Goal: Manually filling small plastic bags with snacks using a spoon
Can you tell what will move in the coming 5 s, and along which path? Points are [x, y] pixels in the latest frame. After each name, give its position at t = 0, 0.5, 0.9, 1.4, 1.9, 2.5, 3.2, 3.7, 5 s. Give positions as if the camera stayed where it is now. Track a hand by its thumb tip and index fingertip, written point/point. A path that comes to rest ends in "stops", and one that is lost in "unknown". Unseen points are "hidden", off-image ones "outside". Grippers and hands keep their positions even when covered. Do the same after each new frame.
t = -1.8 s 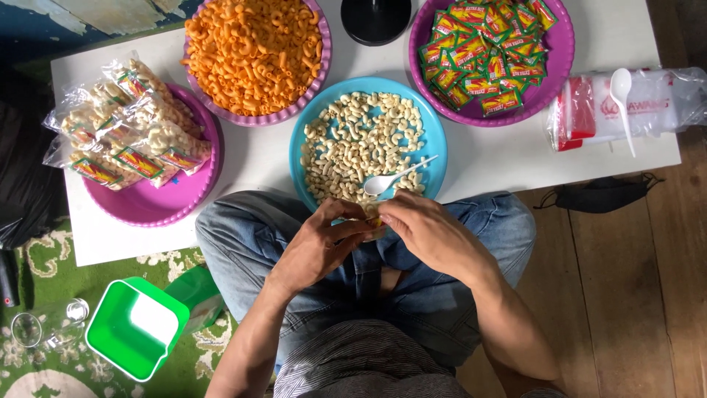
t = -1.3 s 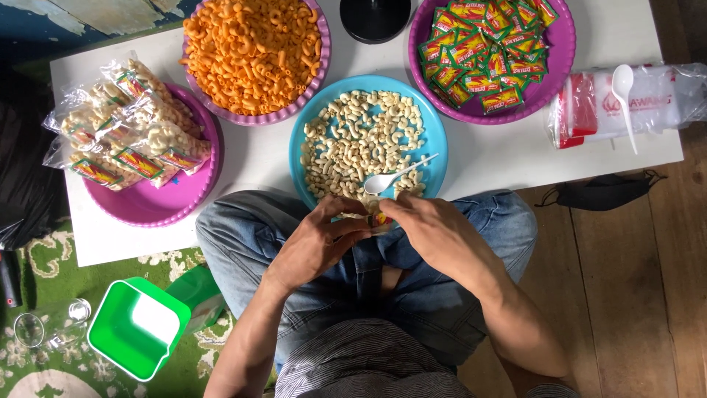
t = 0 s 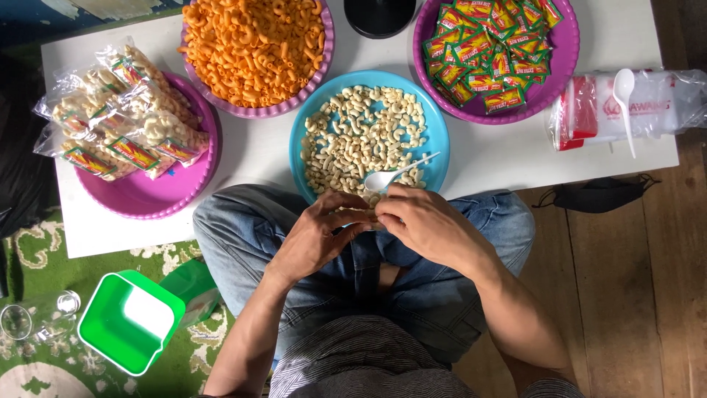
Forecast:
clear bag of pale snacks with a sachet: [372, 211] [365, 209] [360, 201] [382, 213] [379, 213] stops
left hand: [368, 228]/[375, 223] [363, 227]/[368, 220] [368, 246]/[334, 168] [386, 240]/[372, 189] [385, 237]/[374, 193] [384, 235]/[372, 196] [385, 240]/[375, 198] [385, 238]/[375, 203] [386, 246]/[378, 205]
right hand: [378, 211]/[382, 223] [372, 223]/[376, 232] [374, 207]/[368, 210] [406, 218]/[404, 217] [404, 205]/[398, 197] [396, 214]/[404, 210] [391, 204]/[389, 206] [397, 205]/[399, 203] [390, 217]/[396, 221]

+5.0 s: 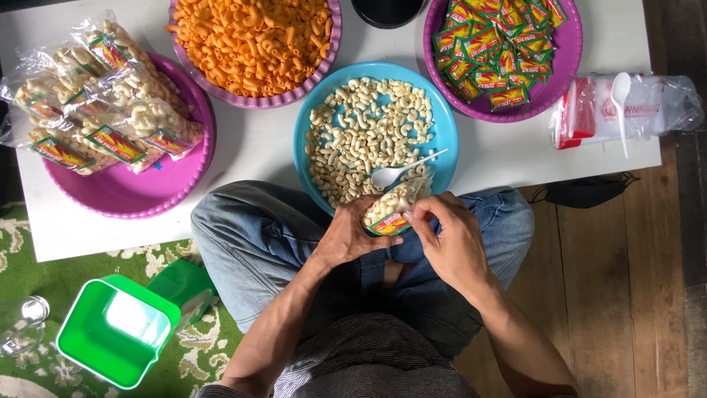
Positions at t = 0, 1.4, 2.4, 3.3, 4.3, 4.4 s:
clear bag of pale snacks with a sachet: [393, 207] [392, 204] [384, 205] [369, 227] [392, 230] [387, 230]
left hand: [401, 243]/[390, 201] [403, 233]/[385, 201] [396, 241]/[380, 198] [375, 253]/[378, 212] [362, 245]/[372, 235] [359, 249]/[369, 236]
right hand: [409, 214]/[416, 219] [399, 219]/[411, 212] [383, 239]/[408, 185] [395, 245]/[385, 234] [406, 253]/[410, 256] [410, 253]/[413, 254]

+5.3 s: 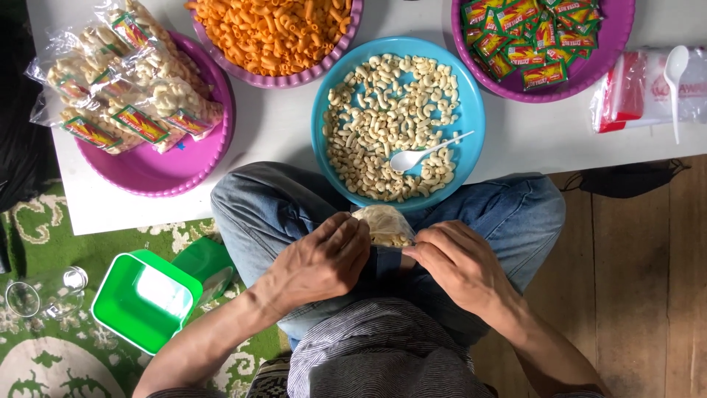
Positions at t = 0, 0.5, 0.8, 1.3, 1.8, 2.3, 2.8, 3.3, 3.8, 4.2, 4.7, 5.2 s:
clear bag of pale snacks with a sachet: [383, 226] [387, 234] [392, 238] [406, 239] [408, 240] [409, 251] [410, 249] [406, 247] [405, 237] [347, 223] [163, 174] [112, 159]
left hand: [368, 246]/[363, 237] [373, 264]/[368, 262] [369, 277]/[370, 245] [396, 256]/[401, 236] [398, 251]/[397, 246] [393, 246]/[403, 246] [396, 254]/[399, 245] [397, 248]/[399, 244] [389, 247]/[386, 240] [318, 236]/[315, 230] [99, 200]/[103, 203] [29, 163]/[42, 163]
right hand: [406, 248]/[417, 252] [415, 249]/[420, 254] [410, 257]/[416, 260] [417, 263]/[426, 264] [427, 253]/[421, 250] [430, 250]/[430, 263] [431, 251]/[442, 254] [417, 261]/[419, 245] [419, 250]/[423, 246] [357, 230]/[373, 225] [145, 175]/[178, 163] [88, 133]/[114, 131]

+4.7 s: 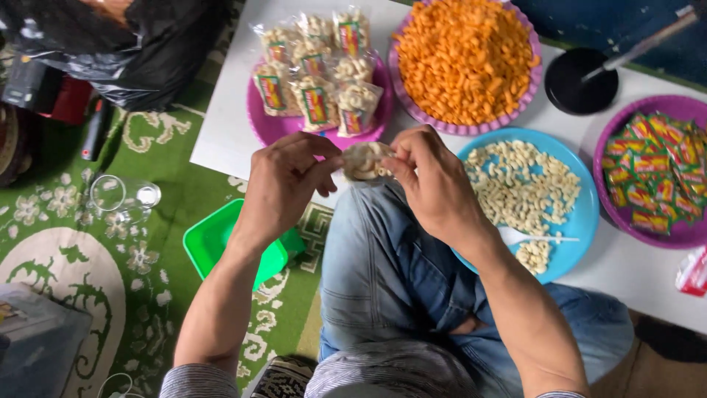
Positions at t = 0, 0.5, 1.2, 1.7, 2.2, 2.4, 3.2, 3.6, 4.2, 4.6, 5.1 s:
clear bag of pale snacks with a sachet: [366, 161] [289, 123] stops
left hand: [341, 162]/[342, 166] [257, 101]/[260, 104] [250, 102]/[240, 99] [273, 126]/[260, 109] [283, 141]/[264, 125] [297, 154]/[294, 155] [408, 217]/[397, 190] [500, 231]/[502, 225] outside outside outside
right hand: [384, 161]/[406, 163] [300, 98]/[313, 105] [282, 110]/[303, 93] [296, 133]/[297, 99] [303, 135]/[319, 87] [323, 148]/[326, 130] [447, 284]/[449, 272] [615, 323]/[612, 317] outside outside outside

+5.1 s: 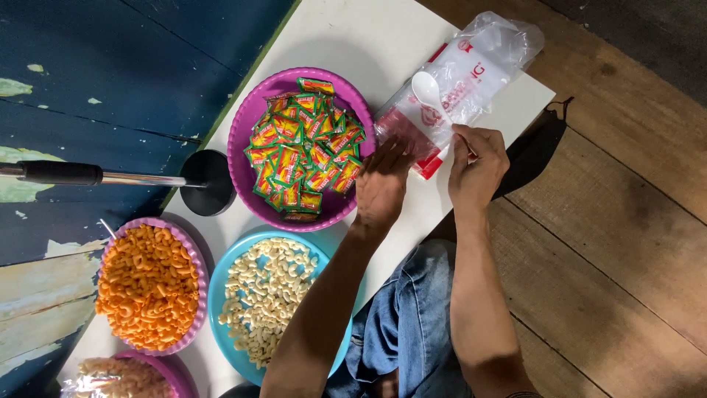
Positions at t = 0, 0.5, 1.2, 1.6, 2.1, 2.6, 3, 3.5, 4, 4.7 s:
small empty clear plastic bag: hidden hidden [404, 146] [408, 162] [389, 189] [351, 217] [322, 308] [301, 394] outside outside
left hand: [413, 162]/[413, 157] [402, 153]/[405, 147] [402, 147]/[406, 146] [405, 171]/[398, 165] [379, 206]/[374, 204] [342, 259]/[343, 256] [293, 313]/[308, 316] outside outside outside
right hand: [459, 135]/[452, 126] [462, 134]/[452, 124] [411, 147]/[419, 121] [412, 150]/[418, 123] [411, 146]/[423, 118] [407, 156]/[419, 126] [332, 283]/[338, 268] outside/[312, 387] outside outside

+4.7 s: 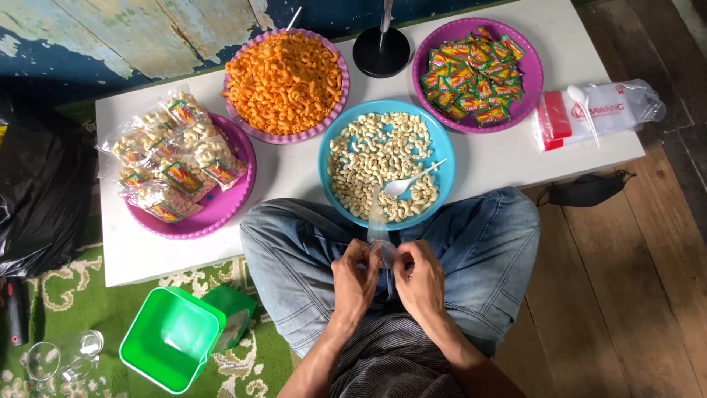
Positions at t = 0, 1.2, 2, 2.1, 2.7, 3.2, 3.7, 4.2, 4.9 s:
small empty clear plastic bag: [380, 234] [384, 231] [397, 239] [398, 237] [395, 246] [394, 246] [385, 249] stops
left hand: [376, 246]/[372, 263] [377, 234]/[375, 231] [375, 247]/[372, 246] [379, 250]/[375, 248] [391, 248]/[387, 248] [390, 245]/[381, 242] [388, 247]/[382, 244] [367, 248]/[369, 247] [381, 249]/[370, 247]
right hand: [392, 258]/[396, 254] [391, 259]/[391, 249] [412, 242]/[411, 242] [404, 240]/[408, 233] [395, 248]/[398, 240] [412, 243]/[410, 239] [394, 250]/[399, 242] [411, 248]/[412, 247] [396, 251]/[397, 239]

